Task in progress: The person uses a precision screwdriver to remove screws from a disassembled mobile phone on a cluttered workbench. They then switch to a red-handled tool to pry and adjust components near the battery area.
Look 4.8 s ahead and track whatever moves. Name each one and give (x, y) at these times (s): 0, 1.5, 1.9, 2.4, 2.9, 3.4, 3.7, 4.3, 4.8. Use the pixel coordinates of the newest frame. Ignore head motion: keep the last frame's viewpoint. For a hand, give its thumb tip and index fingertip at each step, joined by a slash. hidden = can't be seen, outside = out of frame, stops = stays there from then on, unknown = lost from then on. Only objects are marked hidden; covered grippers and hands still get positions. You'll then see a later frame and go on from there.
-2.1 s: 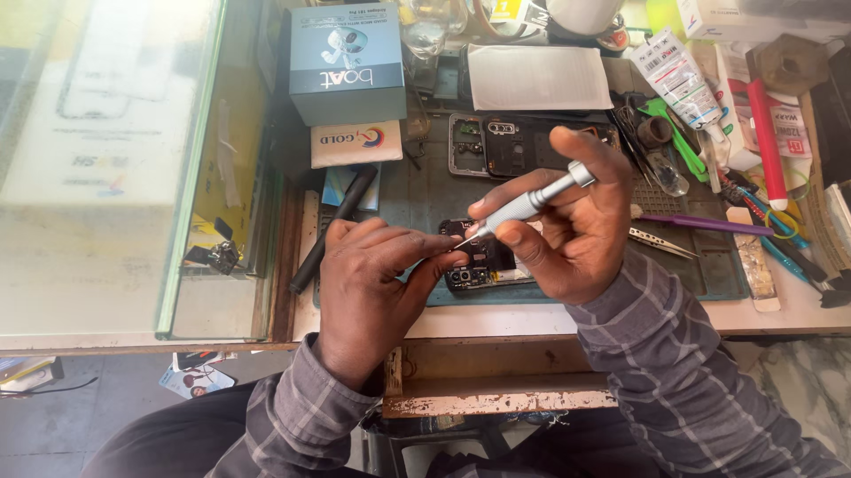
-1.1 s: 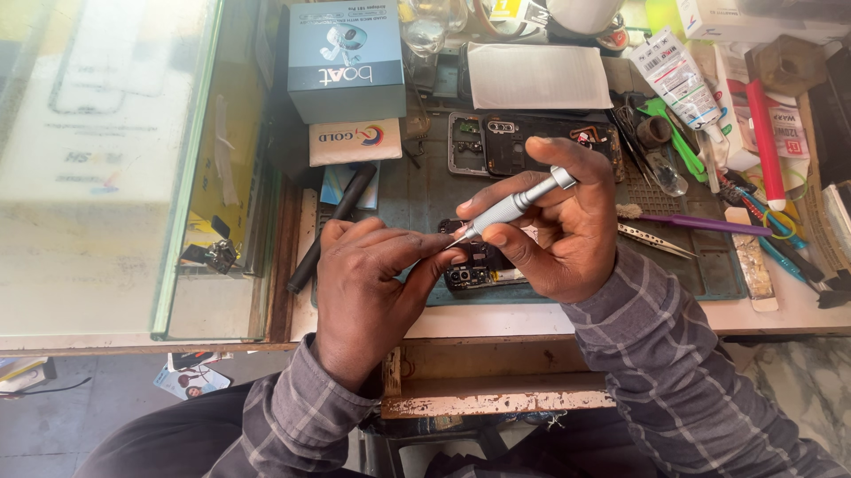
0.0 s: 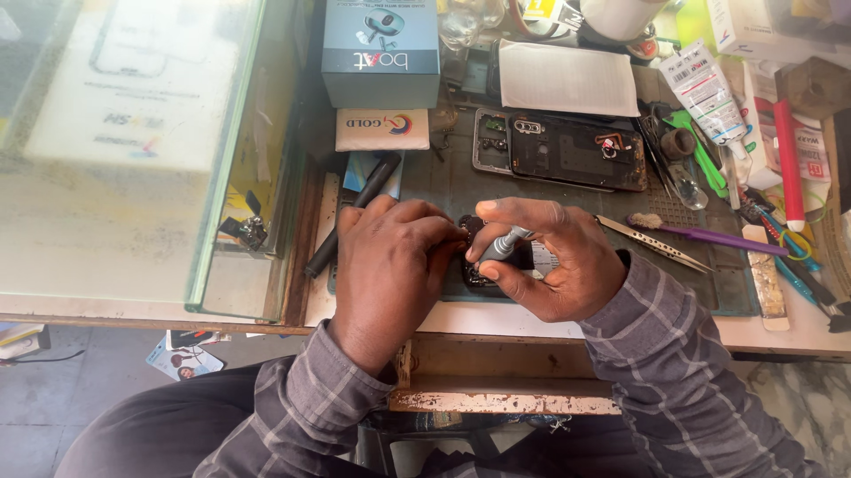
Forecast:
silver precision screwdriver: (500, 248) (490, 260) (487, 261) (516, 235) (659, 129) (646, 134) (649, 138) (538, 201) (537, 203)
left hand: (454, 241)/(457, 237) (456, 247)/(451, 237) (453, 250)/(452, 233) (463, 253)/(472, 225) (488, 277)/(488, 210) (489, 279)/(485, 208) (486, 278)/(482, 198) (479, 257)/(476, 233) (473, 255)/(473, 238)
right hand: (484, 270)/(483, 206) (481, 294)/(477, 229) (479, 291)/(462, 239) (496, 262)/(503, 194) (630, 135)/(679, 75) (613, 150)/(653, 82) (616, 143)/(679, 79) (511, 226)/(550, 148) (512, 228)/(551, 151)

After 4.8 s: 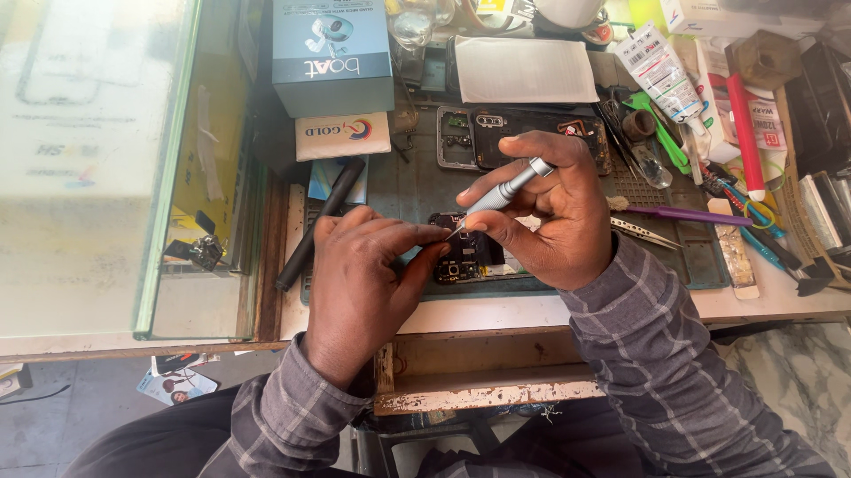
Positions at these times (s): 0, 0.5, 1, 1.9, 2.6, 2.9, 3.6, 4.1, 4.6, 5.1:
silver precision screwdriver: (500, 197) (501, 197) (498, 196) (500, 185) (500, 185) (496, 187) (499, 178) (500, 171) (489, 183) (486, 186)
left hand: (444, 253)/(442, 237) (438, 252)/(437, 243) (441, 254)/(439, 240) (444, 292)/(453, 268) (442, 295)/(448, 270) (443, 294)/(449, 268) (443, 296)/(443, 271) (420, 236)/(421, 230) (423, 235)/(427, 222) (421, 229)/(423, 226)
right hand: (479, 224)/(508, 143) (479, 222)/(511, 143) (481, 221)/(509, 144) (479, 200)/(492, 142) (482, 199)/(493, 143) (474, 204)/(485, 141) (477, 194)/(481, 136) (483, 192)/(481, 124) (480, 204)/(476, 137) (482, 201)/(476, 134)

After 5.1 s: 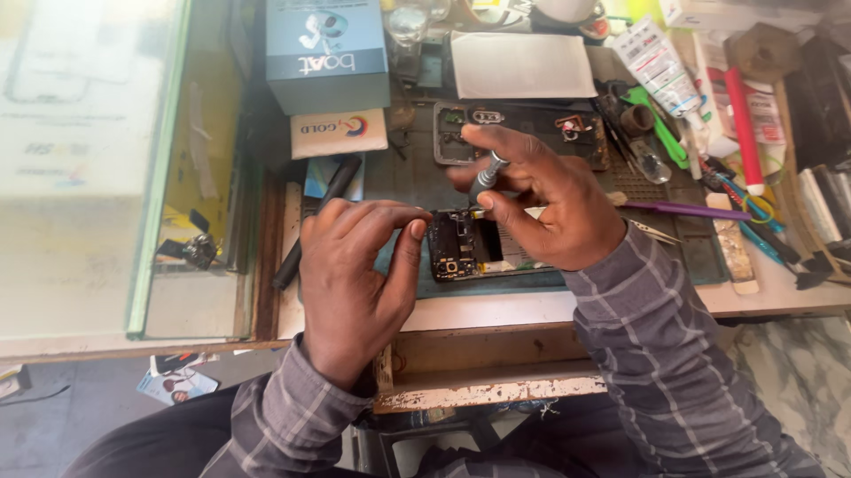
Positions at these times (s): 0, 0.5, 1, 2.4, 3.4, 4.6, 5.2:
silver precision screwdriver: (484, 179) (488, 178) (506, 174) (495, 201) (502, 203) (489, 235) (488, 243)
left hand: (418, 224)/(420, 221) (412, 239)/(411, 236) (429, 240)/(430, 230) (431, 240)/(433, 230) (428, 235)/(438, 208) (427, 242)/(429, 216) (434, 250)/(432, 220)
right hand: (480, 195)/(473, 126) (482, 190)/(471, 133) (492, 187)/(506, 121) (491, 221)/(517, 166) (495, 221)/(521, 162) (474, 252)/(467, 212) (474, 273)/(442, 224)

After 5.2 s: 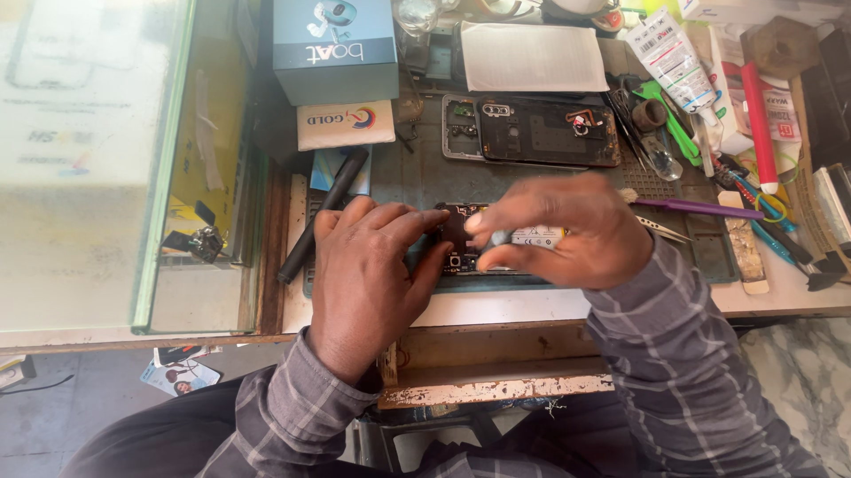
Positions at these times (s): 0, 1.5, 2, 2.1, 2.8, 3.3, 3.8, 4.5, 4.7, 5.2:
silver precision screwdriver: (497, 240) (496, 249) (511, 232) (575, 185) (582, 165) (553, 179) (564, 163) (564, 171) (562, 173) (567, 166)
opened phone with exposed battery: (508, 240) (512, 246) (512, 242) (515, 239) (479, 229) (474, 231) stops
left hand: (442, 247)/(440, 217) (443, 253)/(442, 219) (446, 251)/(441, 219) (450, 249)/(442, 215) (422, 271)/(416, 191) (444, 273)/(411, 193) stops
right hand: (482, 271)/(451, 221) (473, 283)/(466, 229) (500, 253)/(492, 193) (552, 202)/(565, 124) (547, 178)/(585, 102) (519, 200)/(546, 134) (533, 175)/(566, 120) (524, 189)/(560, 136) (528, 194)/(555, 143) (524, 187)/(570, 134)

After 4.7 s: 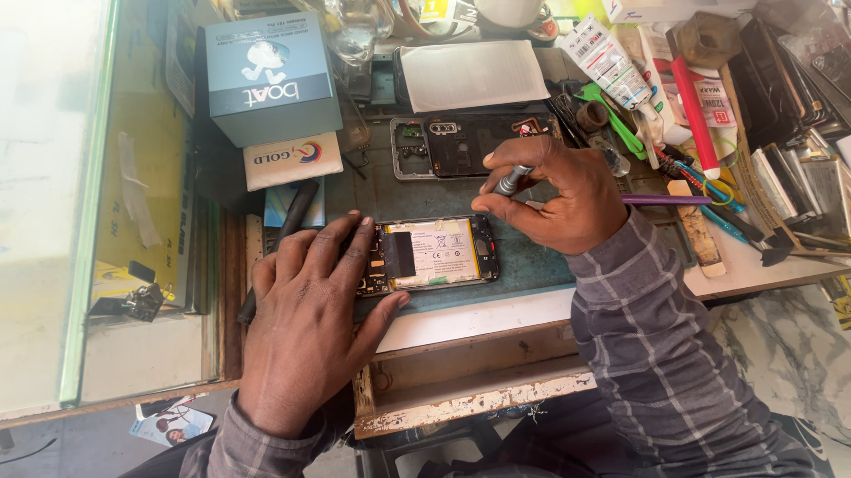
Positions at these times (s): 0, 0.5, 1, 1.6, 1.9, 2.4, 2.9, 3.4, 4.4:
right hand: (478, 207)/(493, 155) (475, 200)/(510, 143) (481, 204)/(488, 155) (479, 207)/(493, 155) (492, 191)/(484, 148) (505, 186)/(482, 128) (506, 185)/(486, 123) (517, 184)/(486, 125) (504, 187)/(485, 126)

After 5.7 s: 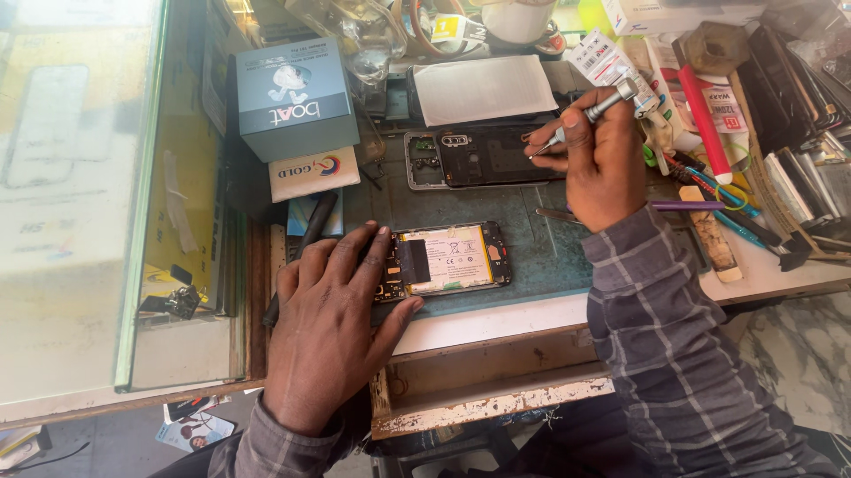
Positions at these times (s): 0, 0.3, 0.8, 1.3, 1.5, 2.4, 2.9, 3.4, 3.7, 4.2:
silver precision screwdriver: (589, 114) (591, 113) (511, 194) (508, 193) (506, 203) (514, 191) (513, 191) (515, 188) (513, 193) (515, 180)
right hand: (573, 110)/(575, 111) (577, 114)/(573, 110) (493, 215)/(500, 196) (492, 216)/(497, 195) (501, 223)/(486, 175) (520, 204)/(490, 163) (522, 199)/(491, 157) (524, 193)/(491, 151) (531, 195)/(489, 161) (506, 204)/(509, 110)

